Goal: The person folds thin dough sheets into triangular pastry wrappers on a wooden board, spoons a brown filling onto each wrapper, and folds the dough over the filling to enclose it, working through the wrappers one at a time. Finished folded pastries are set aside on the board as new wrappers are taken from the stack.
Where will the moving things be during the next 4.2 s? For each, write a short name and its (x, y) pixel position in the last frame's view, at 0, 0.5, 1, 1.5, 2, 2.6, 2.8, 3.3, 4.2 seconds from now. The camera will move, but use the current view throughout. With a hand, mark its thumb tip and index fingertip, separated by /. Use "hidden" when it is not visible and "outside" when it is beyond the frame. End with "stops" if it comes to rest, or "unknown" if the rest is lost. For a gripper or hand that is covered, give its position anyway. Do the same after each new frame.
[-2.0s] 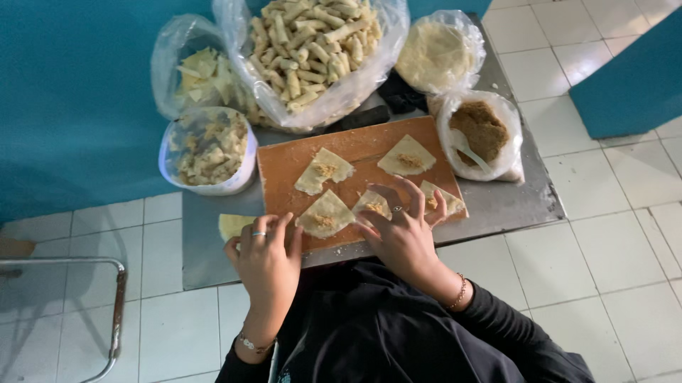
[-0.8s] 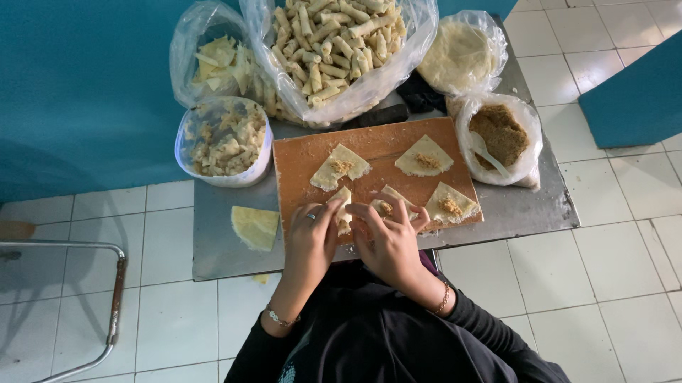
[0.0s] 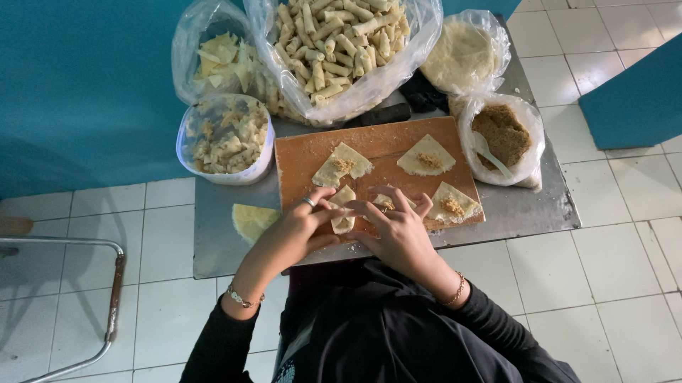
filled triangular pastry wrapper: (342, 210) (342, 203) (342, 200) (342, 199) (343, 198) (345, 195) (346, 196) (346, 192) (354, 175)
left hand: (335, 240)/(344, 213) (338, 215)/(337, 210) (336, 221)/(335, 209) (339, 218)/(332, 212) (325, 215)/(334, 205) (325, 210)/(334, 199) (322, 207)/(332, 190) (328, 201)/(340, 175) (300, 196)/(310, 180)
right hand: (349, 237)/(351, 207) (351, 222)/(354, 211) (351, 222)/(346, 211) (345, 219)/(344, 210) (345, 218)/(340, 205) (342, 209)/(342, 200) (348, 211)/(344, 205) (353, 205)/(344, 189) (344, 190)/(344, 179)

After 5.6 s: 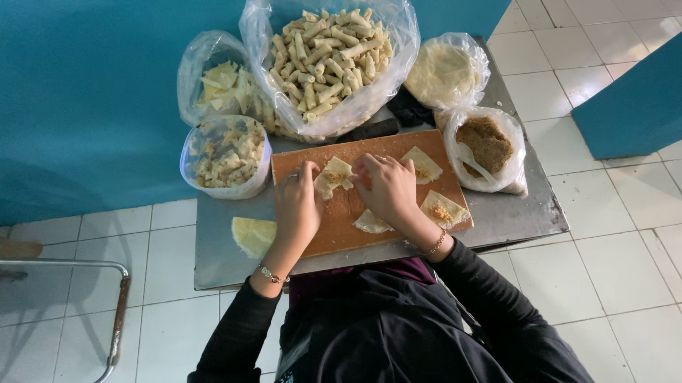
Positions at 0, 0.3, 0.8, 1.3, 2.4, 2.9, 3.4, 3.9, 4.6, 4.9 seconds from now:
left hand: (312, 187)/(316, 173) (323, 174)/(327, 156) (336, 174)/(340, 158) (337, 186)/(339, 178) (337, 169)/(336, 156) (341, 174)/(335, 171) (343, 172)/(331, 171) (339, 175)/(332, 169) (337, 172)/(334, 168) (335, 177)/(333, 165)
right hand: (352, 178)/(358, 169) (351, 178)/(351, 168) (349, 181)/(346, 159) (355, 179)/(350, 155) (339, 173)/(337, 156) (343, 172)/(333, 153) (342, 174)/(335, 162) (342, 174)/(335, 170) (335, 178)/(338, 170) (335, 172)/(336, 167)

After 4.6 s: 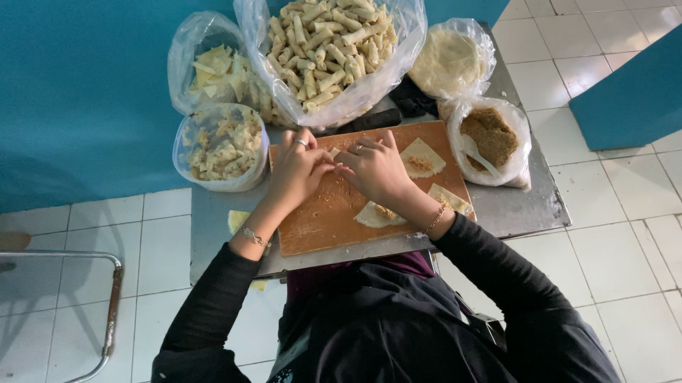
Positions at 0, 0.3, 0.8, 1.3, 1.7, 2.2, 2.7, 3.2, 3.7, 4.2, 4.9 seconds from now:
filled triangular pastry wrapper: (335, 157) (332, 158) (335, 156) (332, 154) (336, 151) (333, 147) (331, 141) hidden hidden hidden hidden
left hand: (336, 163)/(333, 159) (334, 169)/(332, 156) (337, 161)/(332, 157) (333, 165)/(331, 156) (334, 158)/(337, 150) (323, 157)/(332, 136) (306, 174)/(311, 160) (315, 191)/(318, 182) (355, 208)/(348, 200) (420, 212)/(411, 208) (424, 215)/(430, 195)
right hand: (334, 169)/(338, 161) (334, 164)/(335, 158) (337, 165)/(340, 156) (338, 162)/(333, 158) (342, 157)/(334, 151) (348, 160)/(330, 142) (338, 143)/(336, 135) (335, 91)/(334, 82) (426, 143)/(426, 131) (458, 213)/(467, 203) (451, 211)/(457, 197)

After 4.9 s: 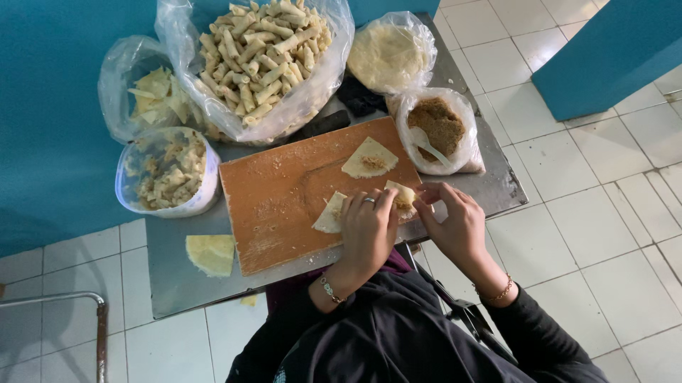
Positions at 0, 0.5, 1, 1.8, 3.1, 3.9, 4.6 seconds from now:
filled triangular pastry wrapper: (403, 199) (401, 198) (401, 199) (398, 194) (393, 192) (391, 187) (385, 181)
left hand: (393, 210)/(394, 190) (404, 206)/(403, 194) (408, 216)/(398, 202) (400, 204)/(392, 203) (392, 205)/(392, 199) (380, 202)/(384, 195) (373, 203)/(373, 179)
right hand: (418, 202)/(422, 188) (411, 208)/(414, 184) (416, 219)/(410, 177) (413, 204)/(408, 193) (406, 202)/(401, 196) (401, 199)/(396, 183) (392, 195)/(386, 180)

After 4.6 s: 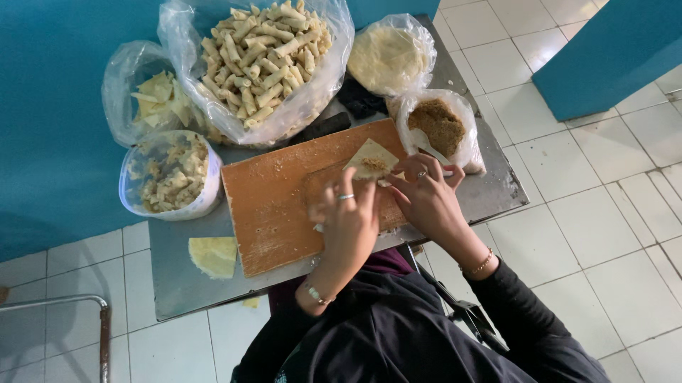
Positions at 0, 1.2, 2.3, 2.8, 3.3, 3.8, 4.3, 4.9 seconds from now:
filled triangular pastry wrapper: (329, 217) (329, 217) (339, 211) (339, 213) (339, 206) (338, 205) (340, 207) (336, 202)
left hand: (375, 204)/(374, 180) (330, 223)/(321, 224) (355, 219)/(352, 205) (354, 232)/(347, 214) (348, 219)/(347, 213) (343, 212)/(341, 200) (346, 217)/(340, 205) (347, 213)/(343, 205)
right hand: (393, 196)/(387, 181) (385, 196)/(388, 184) (362, 219)/(367, 191) (362, 235)/(356, 195) (358, 219)/(358, 211) (362, 215)/(355, 204) (354, 222)/(354, 206) (356, 211)/(350, 201)

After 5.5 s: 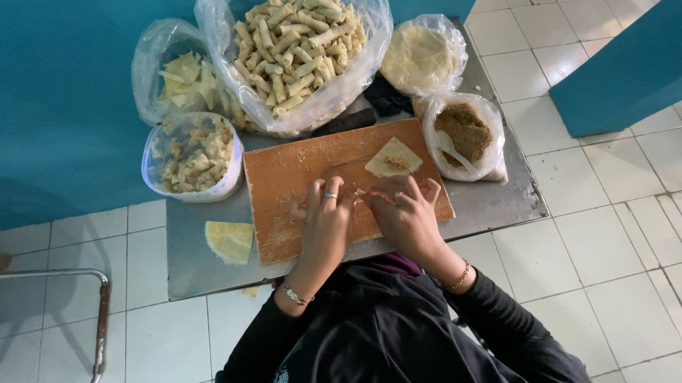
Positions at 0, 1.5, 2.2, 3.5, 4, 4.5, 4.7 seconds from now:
left hand: (350, 208)/(353, 196) (343, 199)/(340, 187) (361, 164)/(362, 163) (396, 163)/(403, 146) (391, 162)/(392, 157) (395, 159)/(396, 149) (391, 154)/(394, 150)
right hand: (368, 205)/(363, 198) (317, 103)/(313, 49) (417, 163)/(425, 158) (406, 163)/(411, 131) (402, 174)/(400, 128) (403, 157)/(404, 152) (397, 153)/(409, 152)

